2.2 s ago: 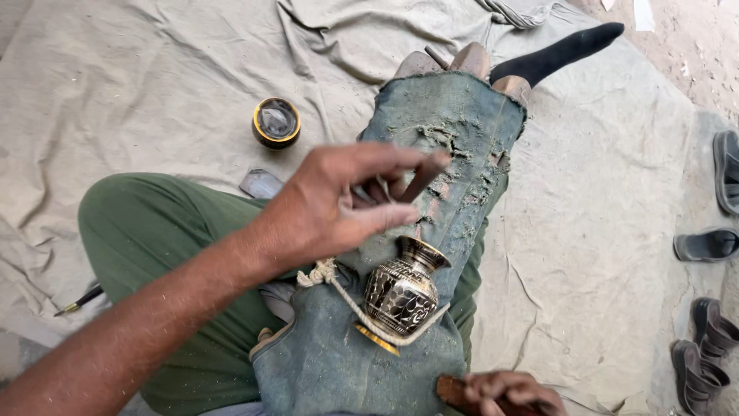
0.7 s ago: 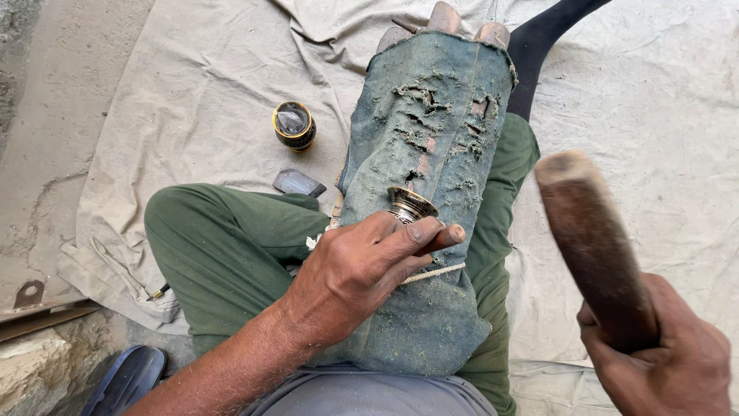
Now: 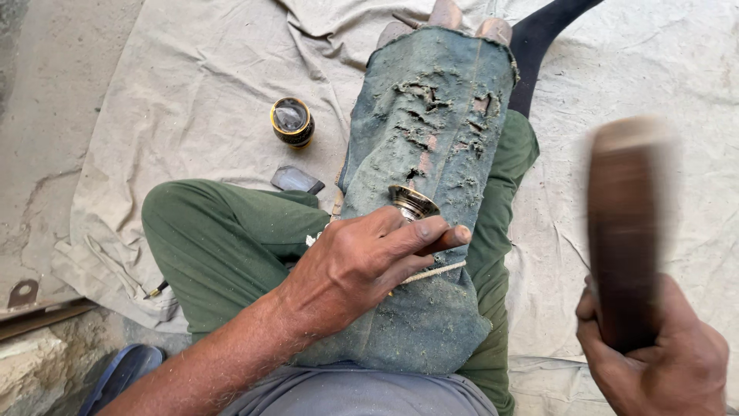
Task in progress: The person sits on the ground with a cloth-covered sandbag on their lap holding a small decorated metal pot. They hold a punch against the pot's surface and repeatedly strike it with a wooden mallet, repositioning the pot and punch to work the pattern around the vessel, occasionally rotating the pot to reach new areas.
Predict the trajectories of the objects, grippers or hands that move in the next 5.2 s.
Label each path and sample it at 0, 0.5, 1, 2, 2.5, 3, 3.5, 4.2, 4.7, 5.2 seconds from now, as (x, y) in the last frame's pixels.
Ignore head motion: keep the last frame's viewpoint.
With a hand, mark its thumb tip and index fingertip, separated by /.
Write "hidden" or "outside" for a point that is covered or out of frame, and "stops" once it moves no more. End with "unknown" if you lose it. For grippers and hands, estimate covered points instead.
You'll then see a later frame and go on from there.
brown metal punch: (436, 243) (440, 245) (440, 244) (440, 242) (440, 245) (416, 223) (404, 214) stops
dark wooden mallet stick: (627, 235) (564, 254) (609, 239) (529, 236) (552, 223) (658, 321) (666, 187) (573, 178) (543, 186) (521, 174)
left hand: (430, 264)/(448, 222) (431, 269)/(453, 226) (432, 273)/(462, 226) (432, 271)/(457, 228) (432, 273)/(458, 229) (421, 249)/(436, 200) (419, 241)/(411, 189) (416, 243)/(413, 198) (415, 239)/(405, 195) (414, 240)/(398, 196)
right hand: (579, 309)/(596, 271) (584, 314)/(598, 283) (577, 311)/(592, 278) (565, 301)/(572, 260) (563, 286)/(584, 257) (508, 306)/(553, 281) (589, 292)/(613, 259) (613, 256)/(611, 224) (612, 248)/(612, 197) (594, 233)/(595, 186)

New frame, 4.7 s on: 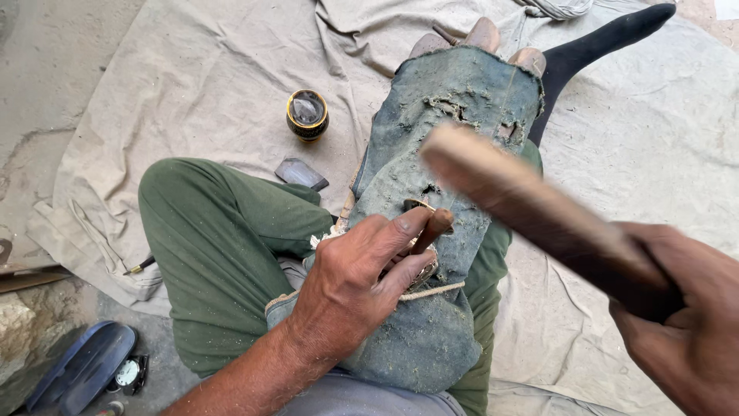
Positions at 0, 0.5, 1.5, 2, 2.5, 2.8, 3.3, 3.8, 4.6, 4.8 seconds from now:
brown metal punch: (427, 236) (425, 235) (428, 239) (430, 241) (433, 244) (435, 246) (442, 250) (442, 252) (443, 263) (448, 260)
dark wooden mallet stick: (552, 223) (535, 208) (585, 175) (574, 192) (582, 164) (578, 171) (569, 183) (564, 193) (570, 304) (600, 302)
left hand: (429, 261)/(427, 216) (427, 261)/(419, 215) (432, 264)/(429, 219) (432, 264)/(430, 220) (431, 271)/(441, 223) (433, 273)/(450, 227) (434, 277)/(451, 224) (440, 276)/(465, 232) (441, 287)/(468, 242) (441, 287)/(469, 244)
right hand: (610, 293)/(618, 244) (598, 278)/(606, 233) (595, 282)/(605, 241) (590, 297)/(592, 249) (575, 270)/(599, 223) (568, 267)/(592, 225) (568, 277)/(599, 236) (565, 294)/(585, 246) (585, 370)/(616, 341) (590, 371)/(622, 342)

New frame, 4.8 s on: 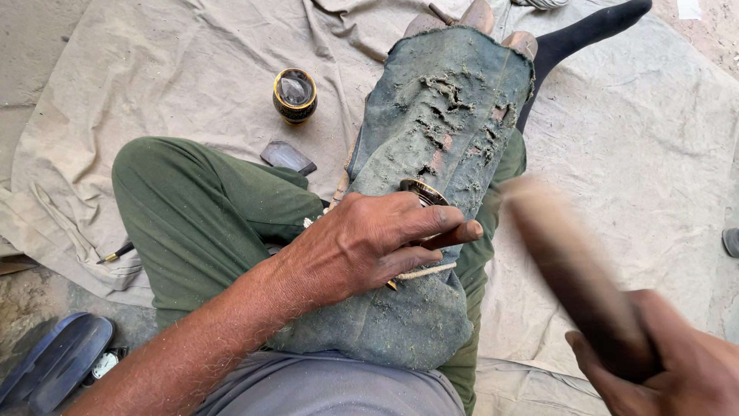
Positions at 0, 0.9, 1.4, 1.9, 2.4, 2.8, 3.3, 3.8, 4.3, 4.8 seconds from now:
brown metal punch: (446, 238) (434, 215) (430, 199) (440, 219) stops
dark wooden mallet stick: (580, 280) (603, 245) (678, 245) (631, 196) (653, 183) (608, 193) (604, 194) (665, 211) (658, 150) (530, 206)
left hand: (438, 264)/(467, 222) (434, 250)/(451, 191) (430, 238)/(437, 182) (433, 247)/(447, 195) (435, 246)/(452, 195) (434, 247)/(451, 195) (440, 246)/(451, 197) (437, 248)/(451, 192) (441, 247)/(453, 193) (435, 244)/(445, 196)
right hand: (570, 344)/(599, 315) (466, 294)/(496, 256) (579, 300)/(602, 270) (588, 287)/(601, 268) (590, 285)/(600, 246) (592, 281)/(587, 233) (594, 271)/(603, 221) (583, 264)/(608, 220) (586, 258)/(609, 215) (570, 263)/(580, 225)

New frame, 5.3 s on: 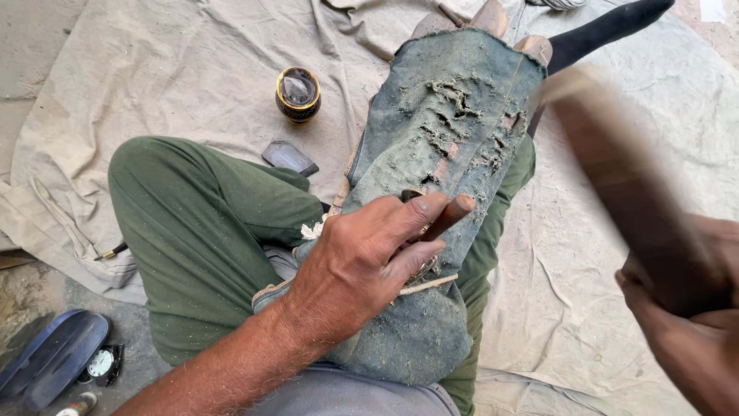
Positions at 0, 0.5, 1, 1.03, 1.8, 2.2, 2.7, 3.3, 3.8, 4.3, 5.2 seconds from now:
brown metal punch: (440, 223) (440, 221) (441, 220) (441, 220) (445, 226) (446, 228) (446, 227) (449, 235) (441, 219) (454, 224) (372, 209)
dark wooden mallet stick: (629, 196) (579, 213) (567, 230) (565, 221) (572, 236) (626, 200) (608, 241) (684, 221) (660, 198) (692, 191) (486, 324)
left hand: (437, 256)/(443, 197) (436, 255)/(445, 198) (438, 254)/(443, 196) (437, 254)/(445, 197) (438, 255)/(451, 201) (441, 256)/(459, 198) (444, 257)/(460, 198) (447, 263)/(472, 207) (450, 249)/(468, 187) (449, 254)/(466, 194) (384, 243)/(377, 184)
right hand: (622, 278)/(636, 244) (616, 288)/(618, 257) (624, 289)/(624, 248) (623, 289)/(625, 247) (625, 297)/(632, 252) (610, 290)/(612, 243) (622, 295)/(632, 256) (615, 304)/(622, 272) (645, 287)/(678, 245) (639, 294)/(648, 269) (470, 360)/(487, 332)

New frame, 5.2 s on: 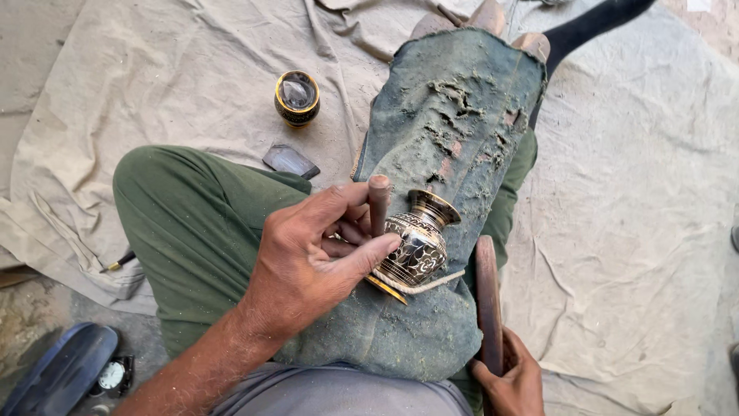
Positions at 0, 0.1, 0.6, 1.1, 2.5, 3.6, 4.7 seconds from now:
brown metal punch: (379, 210) (394, 219) (414, 218) (408, 229) (357, 221) (468, 215) (481, 239)
dark wooden mallet stick: (490, 318) (507, 329) (616, 183) (600, 173) (468, 284) (694, 298) (655, 315)
left hand: (392, 243)/(383, 185) (407, 253)/(400, 202) (430, 249)/(412, 207) (428, 252)/(410, 216) (365, 245)/(363, 215) (454, 250)/(483, 196) (454, 270)/(499, 223)
right hand: (476, 354)/(491, 326) (482, 355)/(497, 333) (642, 281)/(681, 215) (682, 255)/(685, 230) (419, 311)/(422, 303) (559, 364)/(587, 330) (668, 362)/(704, 357)

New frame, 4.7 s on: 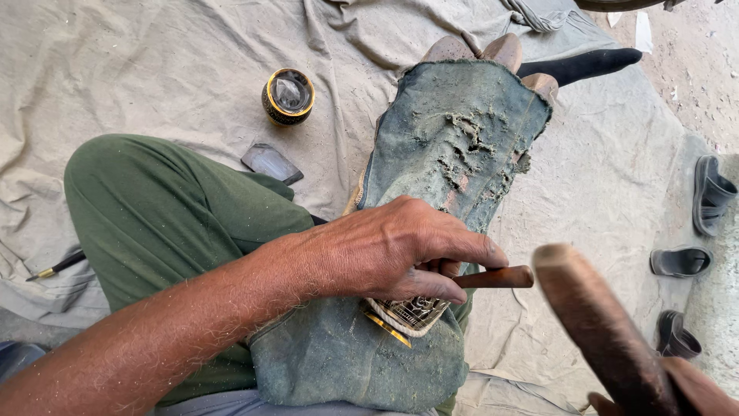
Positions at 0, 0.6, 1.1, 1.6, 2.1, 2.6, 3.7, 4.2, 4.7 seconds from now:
brown metal punch: (485, 278) (490, 287) (469, 273) (472, 272) (461, 269) (467, 270) (474, 267) (454, 259) (467, 268)
dark wooden mallet stick: (600, 335) (602, 346) (499, 331) (613, 279) (519, 259) (506, 245) (647, 298) (502, 311) (613, 263)
left hand: (454, 307)/(504, 265) (464, 315)/(521, 277) (463, 307)/(494, 256) (460, 295)/(489, 246) (449, 294)/(469, 253) (452, 294)/(475, 254) (463, 291)/(496, 242) (445, 291)/(474, 238) (451, 296)/(481, 249)
right hand: (606, 376)/(635, 373) (590, 363)/(618, 350) (472, 371)/(482, 342) (550, 340)/(563, 318) (556, 306)/(563, 269) (539, 306)/(550, 272) (565, 331)/(585, 297) (463, 334)/(479, 304) (533, 332)/(548, 310)

